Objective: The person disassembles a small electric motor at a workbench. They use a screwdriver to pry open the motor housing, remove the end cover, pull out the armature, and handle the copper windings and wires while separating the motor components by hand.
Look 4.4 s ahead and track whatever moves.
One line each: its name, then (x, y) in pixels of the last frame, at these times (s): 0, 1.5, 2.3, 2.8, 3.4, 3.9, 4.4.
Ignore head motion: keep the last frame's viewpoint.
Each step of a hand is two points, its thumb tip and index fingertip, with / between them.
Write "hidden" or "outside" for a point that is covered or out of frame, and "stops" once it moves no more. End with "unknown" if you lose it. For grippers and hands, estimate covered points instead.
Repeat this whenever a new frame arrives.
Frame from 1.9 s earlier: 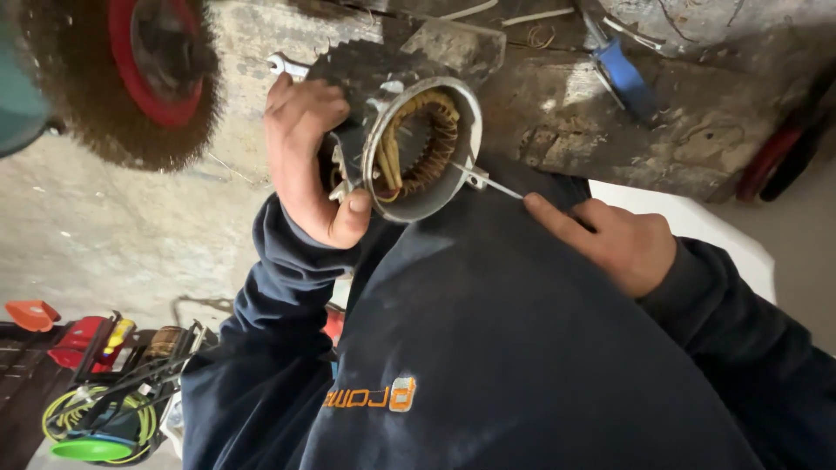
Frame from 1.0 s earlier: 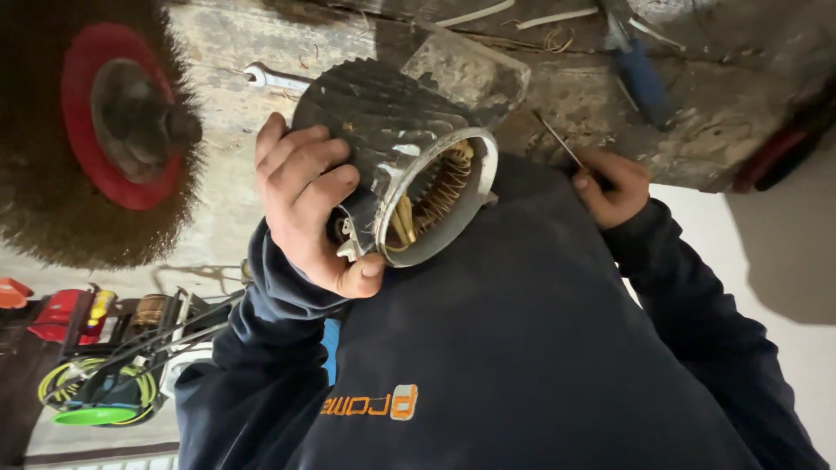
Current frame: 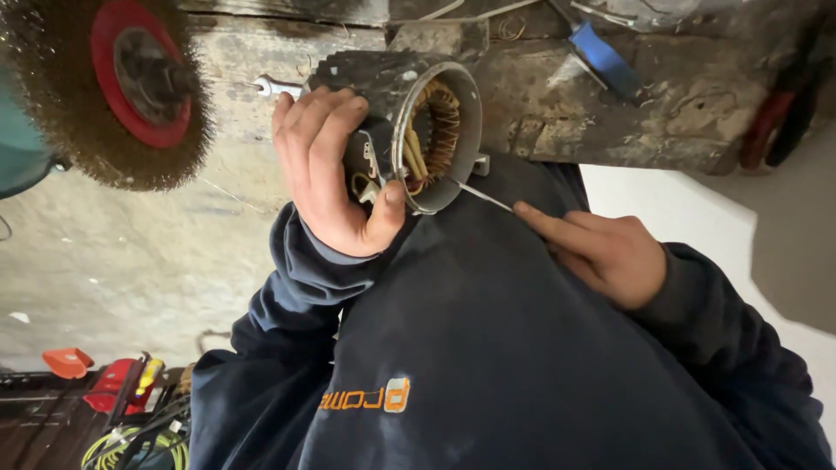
finned motor housing with copper windings and wires: (402, 128) (386, 134) (379, 138) (367, 169) (369, 184) (370, 185) (371, 172)
thin screwdriver with black and red handle: (515, 211) (539, 216) (544, 202) (551, 114) hidden hidden hidden
left hand: (401, 177)/(352, 105) (348, 208)/(318, 137) (342, 199)/(308, 119) (401, 228)/(306, 115) (416, 236)/(317, 148) (417, 240)/(330, 168) (411, 244)/(346, 183)
right hand: (558, 253)/(523, 203) (584, 240)/(546, 206) (554, 220)/(533, 182) (553, 145)/(562, 118) (439, 189)/(409, 191) (438, 187)/(413, 196) (462, 173)/(459, 167)

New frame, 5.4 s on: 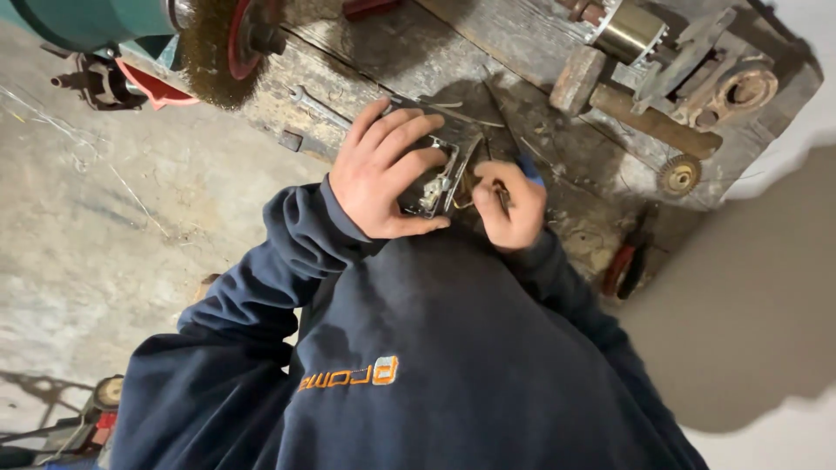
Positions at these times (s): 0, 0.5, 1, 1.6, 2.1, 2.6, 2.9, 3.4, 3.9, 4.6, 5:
finned motor housing with copper windings and wires: (428, 159) (435, 162) (437, 160) (432, 161) (425, 159) (427, 164) (428, 164) (429, 162) (432, 142) (446, 137) (452, 137)
left hand: (447, 217)/(438, 153) (440, 177)/(440, 157) (430, 172)/(434, 152) (421, 200)/(425, 180) (418, 171)/(414, 160) (439, 186)/(438, 167) (435, 179)/(440, 163) (423, 185)/(446, 169) (491, 197)/(501, 107) (484, 200)/(487, 151) (468, 179)/(486, 140)
right hand: (469, 196)/(474, 178) (464, 178)/(450, 180) (468, 183)/(452, 175) (457, 187)/(447, 171) (456, 189)/(446, 175) (454, 197)/(442, 173) (456, 202)/(443, 179) (467, 206)/(469, 189) (463, 201)/(449, 186) (474, 187)/(461, 180) (480, 193)/(469, 181)

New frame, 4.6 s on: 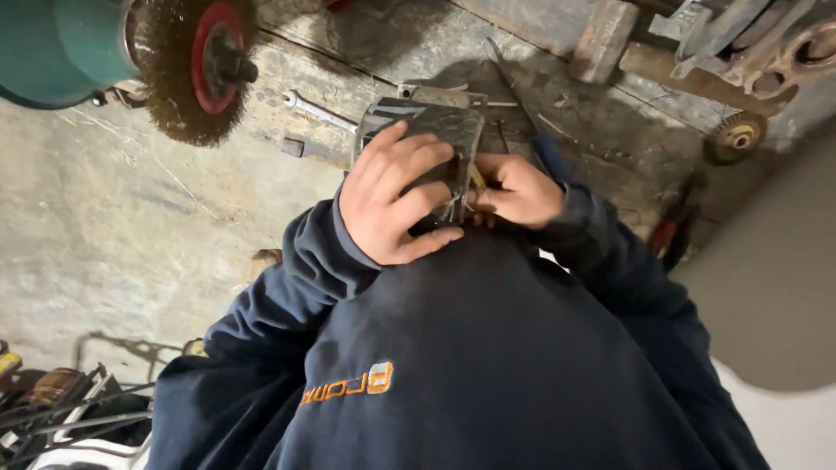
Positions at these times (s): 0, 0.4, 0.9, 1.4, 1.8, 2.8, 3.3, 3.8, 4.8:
finned motor housing with copper windings and wires: (422, 157) (426, 158) (435, 160) (424, 165) (427, 158) (428, 169) (432, 167) (442, 168) (441, 168)
left hand: (457, 230)/(448, 187) (435, 212)/(442, 179) (442, 214)/(459, 165) (415, 214)/(444, 165) (430, 199)/(443, 141) (409, 204)/(442, 168) (431, 203)/(446, 157) (428, 175)/(456, 160) (441, 184)/(471, 169)
right hand: (466, 197)/(452, 188) (470, 204)/(461, 189) (482, 192)/(474, 177) (485, 187)/(465, 188) (487, 167)/(483, 174) (466, 192)/(472, 191) (474, 189)/(478, 197) (485, 195)/(491, 202) (517, 173)/(534, 173)

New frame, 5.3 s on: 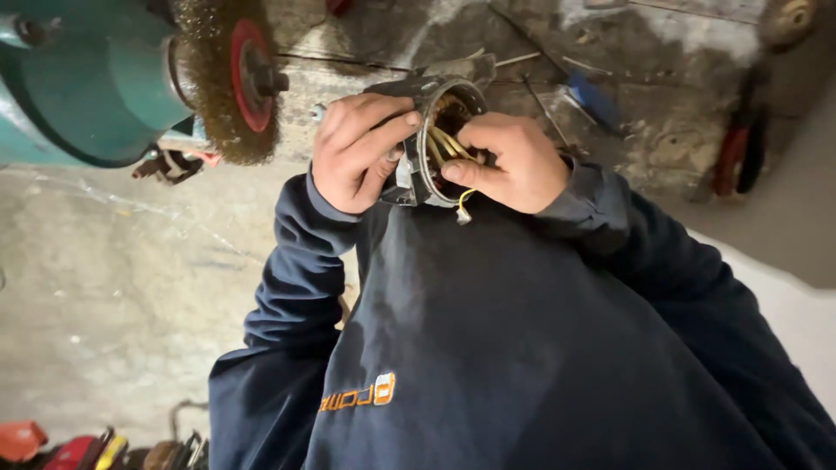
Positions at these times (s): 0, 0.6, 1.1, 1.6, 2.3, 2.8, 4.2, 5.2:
finned motor housing with copper windings and wires: (428, 137) (429, 144) (431, 135) (423, 136) (422, 145) (425, 130) (455, 156) (461, 156)
left hand: (399, 148)/(414, 116) (415, 201)/(417, 134) (424, 181)/(409, 134) (410, 182)/(399, 164) (371, 205)/(388, 175) (366, 193)/(344, 165) (398, 195)/(397, 179) (394, 188)/(405, 179)
right hand: (448, 177)/(462, 144) (451, 178)/(460, 173) (462, 164)/(470, 152) (460, 179)/(449, 164) (418, 221)/(419, 198) (410, 178)/(446, 184) (479, 219)/(479, 204) (439, 195)/(428, 177)

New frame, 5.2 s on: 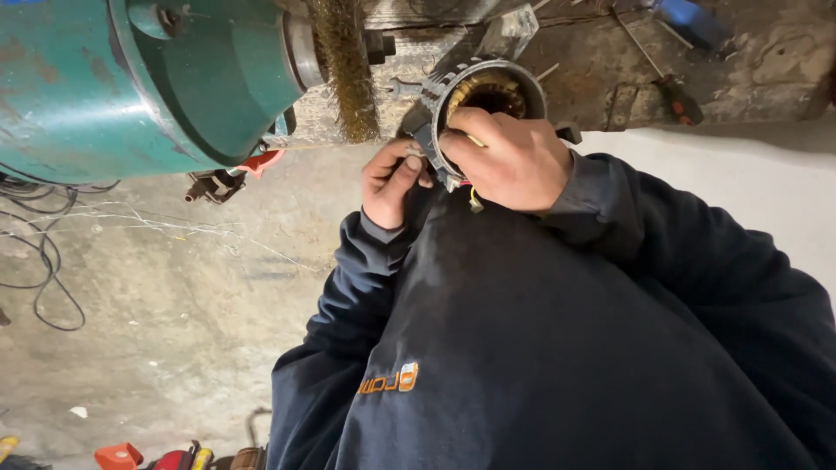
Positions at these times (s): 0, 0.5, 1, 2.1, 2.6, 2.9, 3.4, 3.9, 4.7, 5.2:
finned motor housing with copper windings and wires: (481, 117) (487, 118) (478, 104) (463, 106) (460, 111) (457, 109) (434, 157) (436, 154) (425, 161) (425, 157)
left hand: (413, 160)/(424, 149) (422, 147)/(409, 134) (417, 140)/(413, 135) (412, 147)/(406, 141) (405, 136)/(398, 135) (401, 147)/(410, 132) (381, 196)/(382, 191) (383, 190)/(382, 182) (374, 195)/(371, 198) (372, 190)/(372, 192)
right hand: (460, 159)/(448, 141) (527, 139)/(533, 130) (504, 139)/(505, 118) (436, 147)/(431, 129) (430, 145)/(432, 131) (431, 145)/(430, 131) (436, 200)/(427, 176) (437, 199)/(432, 177) (437, 208)/(432, 192) (445, 204)/(438, 188)

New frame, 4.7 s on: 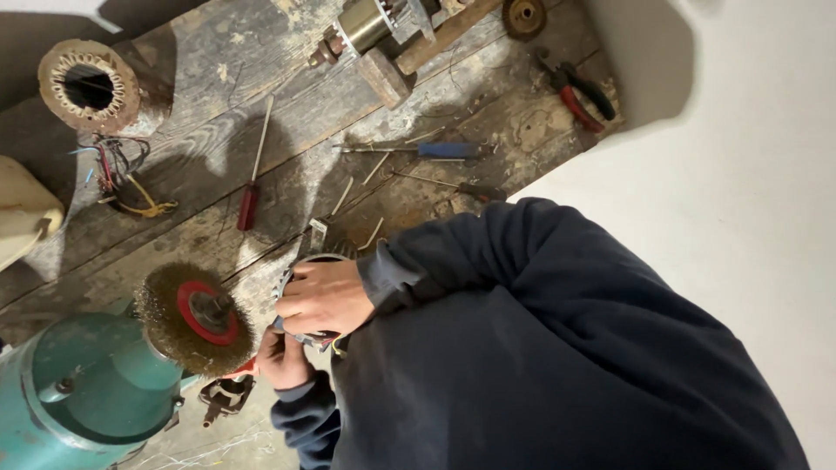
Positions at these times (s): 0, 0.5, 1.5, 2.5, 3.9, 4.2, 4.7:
finned motor housing with copper windings and wires: (313, 294) (316, 289) (310, 251) (303, 261) (283, 258) (271, 255) (257, 257)
left hand: (287, 330)/(288, 333) (292, 325)/(295, 326) (295, 278)/(291, 271) (286, 277)/(294, 275) (289, 316)/(271, 301) (286, 314)/(264, 297) (253, 293)/(237, 290)
right hand: (313, 335)/(304, 323) (317, 331)/(304, 321) (289, 291)/(277, 283) (278, 288)/(277, 276) (308, 311)/(290, 293) (291, 280)/(285, 259) (248, 251)/(248, 234)

